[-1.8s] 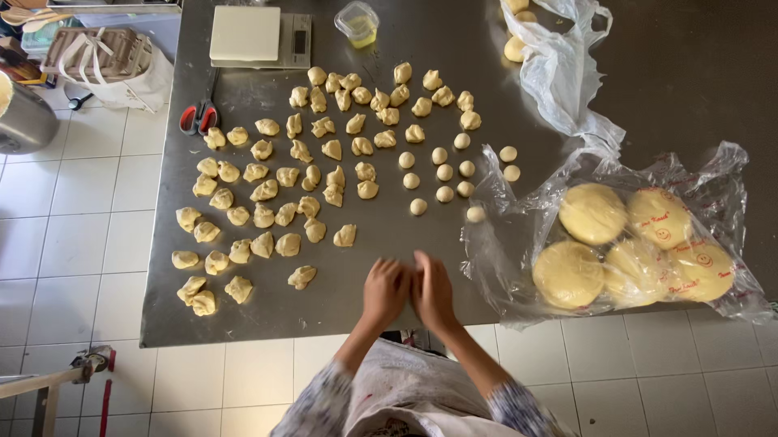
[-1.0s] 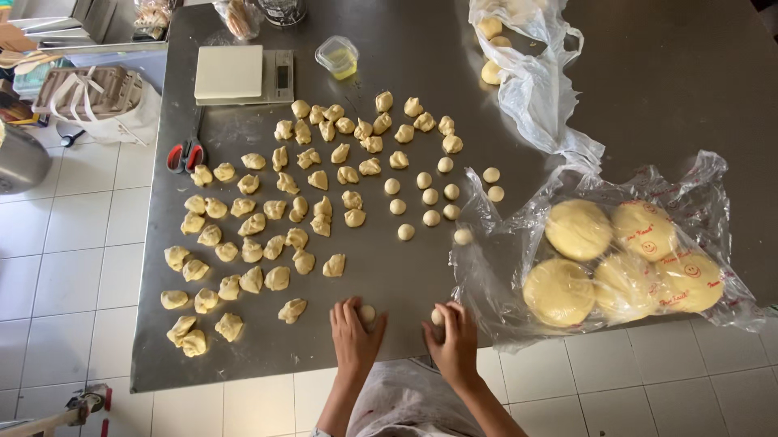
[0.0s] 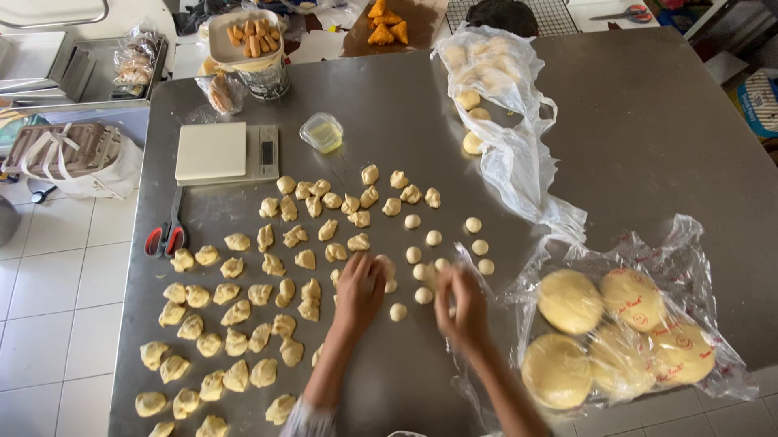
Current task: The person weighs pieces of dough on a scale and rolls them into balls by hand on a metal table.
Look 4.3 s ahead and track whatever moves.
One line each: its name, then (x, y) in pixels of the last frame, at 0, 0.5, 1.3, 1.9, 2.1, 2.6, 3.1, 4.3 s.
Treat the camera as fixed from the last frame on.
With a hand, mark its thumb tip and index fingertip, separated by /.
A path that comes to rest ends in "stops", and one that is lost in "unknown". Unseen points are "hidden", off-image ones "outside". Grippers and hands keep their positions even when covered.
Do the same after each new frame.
left hand: (379, 275)/(374, 274) (380, 419)/(375, 418) (365, 408)/(360, 411) (384, 368)/(379, 375) (375, 395)/(369, 403) (363, 372)/(358, 376) (387, 368)/(382, 376) (386, 382)/(381, 388)
right hand: (445, 284)/(443, 288) (408, 408)/(407, 399) (406, 433)/(405, 416) (422, 366)/(423, 354) (434, 399)/(433, 389) (438, 369)/(437, 354) (412, 365)/(414, 353) (415, 405)/(413, 392)

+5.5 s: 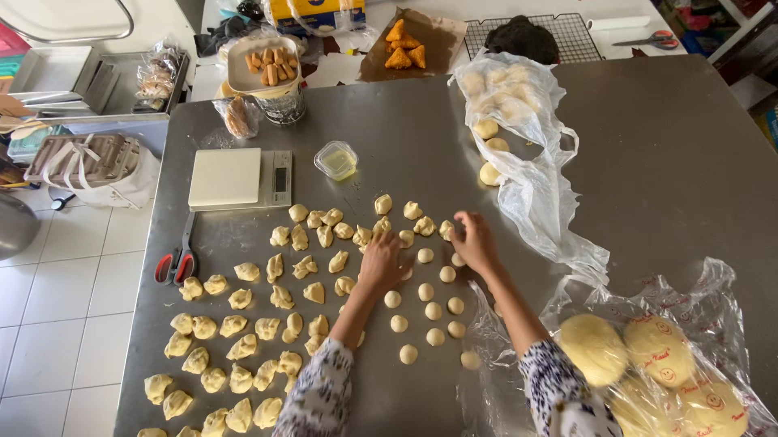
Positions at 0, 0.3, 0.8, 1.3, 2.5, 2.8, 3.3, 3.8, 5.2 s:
small dough piece: (405, 238) (394, 278) hidden hidden hidden hidden hidden hidden hidden
small dough piece: (447, 229) (439, 279) hidden hidden hidden hidden hidden hidden hidden
left hand: (410, 264)/(404, 253) (386, 292)/(384, 279) (377, 436)/(373, 427) outside outside (364, 423)/(359, 425) outside (363, 409)/(355, 416) (407, 264)/(406, 246)
right hand: (451, 235)/(456, 226) (446, 285)/(447, 281) outside/(390, 422) outside outside (399, 419)/(403, 410) outside (435, 410)/(437, 399) (436, 241)/(447, 237)

